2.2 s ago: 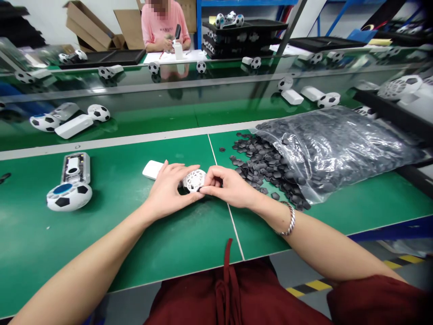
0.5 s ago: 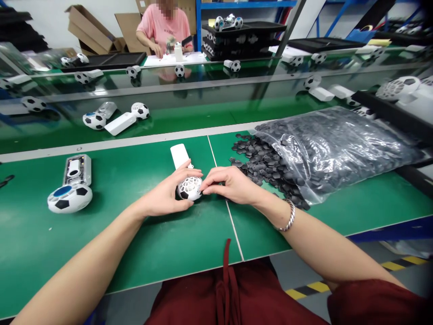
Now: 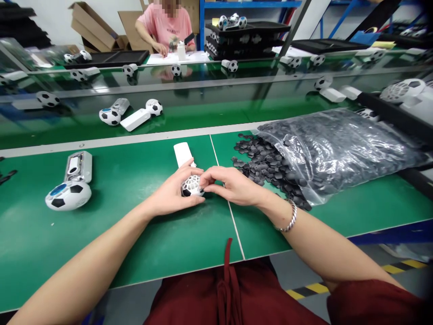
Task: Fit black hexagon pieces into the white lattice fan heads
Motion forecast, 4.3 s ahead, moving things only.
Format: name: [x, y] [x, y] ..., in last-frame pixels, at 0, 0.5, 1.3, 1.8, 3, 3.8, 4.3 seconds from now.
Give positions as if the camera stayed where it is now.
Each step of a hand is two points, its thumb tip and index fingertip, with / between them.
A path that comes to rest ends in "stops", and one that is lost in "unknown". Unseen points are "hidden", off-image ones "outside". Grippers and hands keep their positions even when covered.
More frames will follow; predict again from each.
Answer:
white soccer-ball handheld fan: [189, 175] [191, 175] [191, 172] [198, 176] hidden [95, 128] [95, 128]
white soccer-ball handheld fan: [71, 184] [71, 184] [71, 184] [71, 184] [71, 184] [134, 190] [194, 184]
black hexagon piece: [202, 190] [199, 191] [189, 187] hidden hidden hidden hidden
left hand: [203, 198]/[206, 178] [203, 194]/[206, 180] [192, 193]/[197, 170] [191, 194]/[199, 172] unknown
right hand: [206, 189]/[201, 190] [199, 190]/[205, 183] [222, 175]/[218, 173] [207, 183]/[204, 185] [218, 166]/[219, 163] [228, 174]/[228, 181] [231, 168]/[229, 169]

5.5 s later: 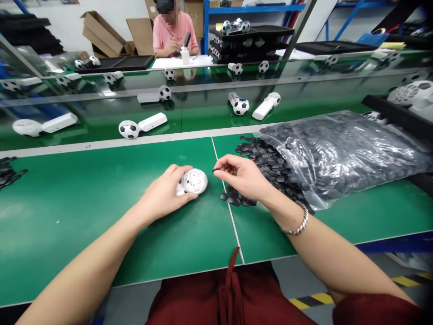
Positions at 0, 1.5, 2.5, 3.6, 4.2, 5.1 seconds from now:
black hexagon piece: [214, 171] [198, 196] [185, 192] hidden hidden hidden
black hexagon piece: hidden hidden [204, 192] [203, 192] [188, 196] hidden
left hand: [196, 195]/[193, 171] [188, 192]/[202, 173] [204, 196]/[200, 172] [205, 199]/[202, 173] [195, 200]/[205, 178] [204, 194]/[208, 182]
right hand: [216, 173]/[216, 172] [221, 198]/[219, 197] [205, 192]/[207, 189] [231, 163]/[233, 160] [210, 190]/[209, 191] [203, 192]/[207, 188]

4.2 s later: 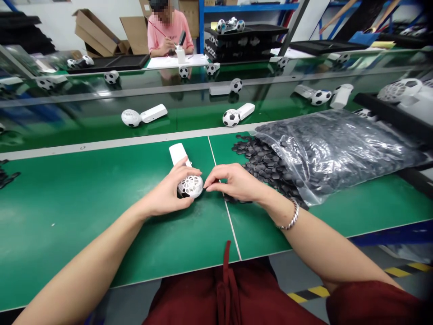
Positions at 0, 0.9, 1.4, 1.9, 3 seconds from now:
white soccer-ball handheld fan: [187, 175] [189, 174] [193, 176] [193, 175] [197, 177]
black hexagon piece: [205, 188] [200, 190] [199, 194] hidden hidden
left hand: [192, 199]/[201, 177] [201, 193]/[204, 181] [200, 199]/[201, 176] [196, 198]/[196, 176] [196, 194]/[197, 179]
right hand: [207, 188]/[206, 189] [200, 190]/[204, 187] [240, 170]/[238, 169] [205, 190]/[203, 190] [196, 191]/[198, 190]

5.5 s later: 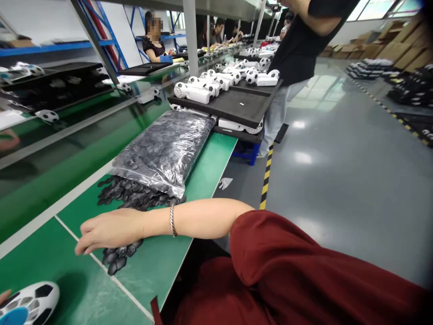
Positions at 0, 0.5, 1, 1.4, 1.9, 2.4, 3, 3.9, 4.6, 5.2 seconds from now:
black hexagon piece: hidden hidden hidden [45, 309] outside outside outside outside outside hidden
right hand: [82, 256]/[82, 256] [86, 254]/[83, 258] [47, 268]/[41, 273] [46, 305]/[50, 302] outside/[34, 313] outside/[16, 315] outside/[20, 315] [105, 234]/[109, 235] outside/[42, 323] [104, 253]/[107, 249]

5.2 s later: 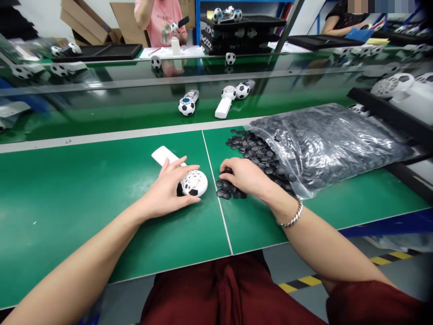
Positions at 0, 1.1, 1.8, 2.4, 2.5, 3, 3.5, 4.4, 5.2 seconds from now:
white soccer-ball handheld fan: [185, 177] [189, 178] [190, 174] [193, 174] [194, 175] [189, 173] [192, 175] [201, 175] [165, 69]
black hexagon piece: [194, 192] [184, 197] [183, 192] hidden hidden hidden hidden hidden hidden
left hand: [200, 199]/[199, 169] [199, 204]/[204, 178] [199, 199]/[203, 175] [201, 196]/[202, 176] [201, 195]/[202, 176] [195, 197]/[200, 175] [193, 196]/[199, 171] [202, 189]/[201, 174] [186, 107]/[180, 100]
right hand: [222, 175]/[223, 174] [217, 183]/[219, 184] [205, 191]/[202, 194] [198, 192]/[203, 178] [203, 184]/[208, 175] [223, 177]/[221, 176] [212, 175]/[206, 173] [199, 186]/[203, 181] [217, 180]/[215, 171]

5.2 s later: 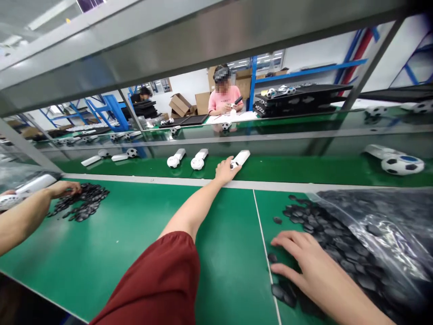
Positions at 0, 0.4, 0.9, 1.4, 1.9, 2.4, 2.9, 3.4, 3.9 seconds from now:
white soccer-ball handheld fan: [238, 162] [256, 165] stops
white lattice handheld fan: [199, 160] [207, 155] [198, 198] [178, 228] stops
white lattice handheld fan: [176, 159] [176, 159] [176, 159] [204, 154] [230, 202] [245, 293] [250, 285] [246, 278] [247, 273]
left hand: [241, 165]/[236, 158] [212, 164]/[208, 157] [192, 224]/[193, 207] [203, 166]/[204, 155] [221, 211]/[224, 198] [222, 271]/[227, 255] [249, 274]/[247, 226] [250, 270]/[252, 233] [237, 261]/[247, 234]
right hand: [274, 261]/[271, 246] [289, 260]/[284, 258] [293, 259]/[290, 261] [302, 265]/[296, 261] [297, 259]/[296, 259] [271, 253]/[266, 253] [261, 274]/[255, 276] [250, 269]/[248, 237] [273, 260]/[272, 255]

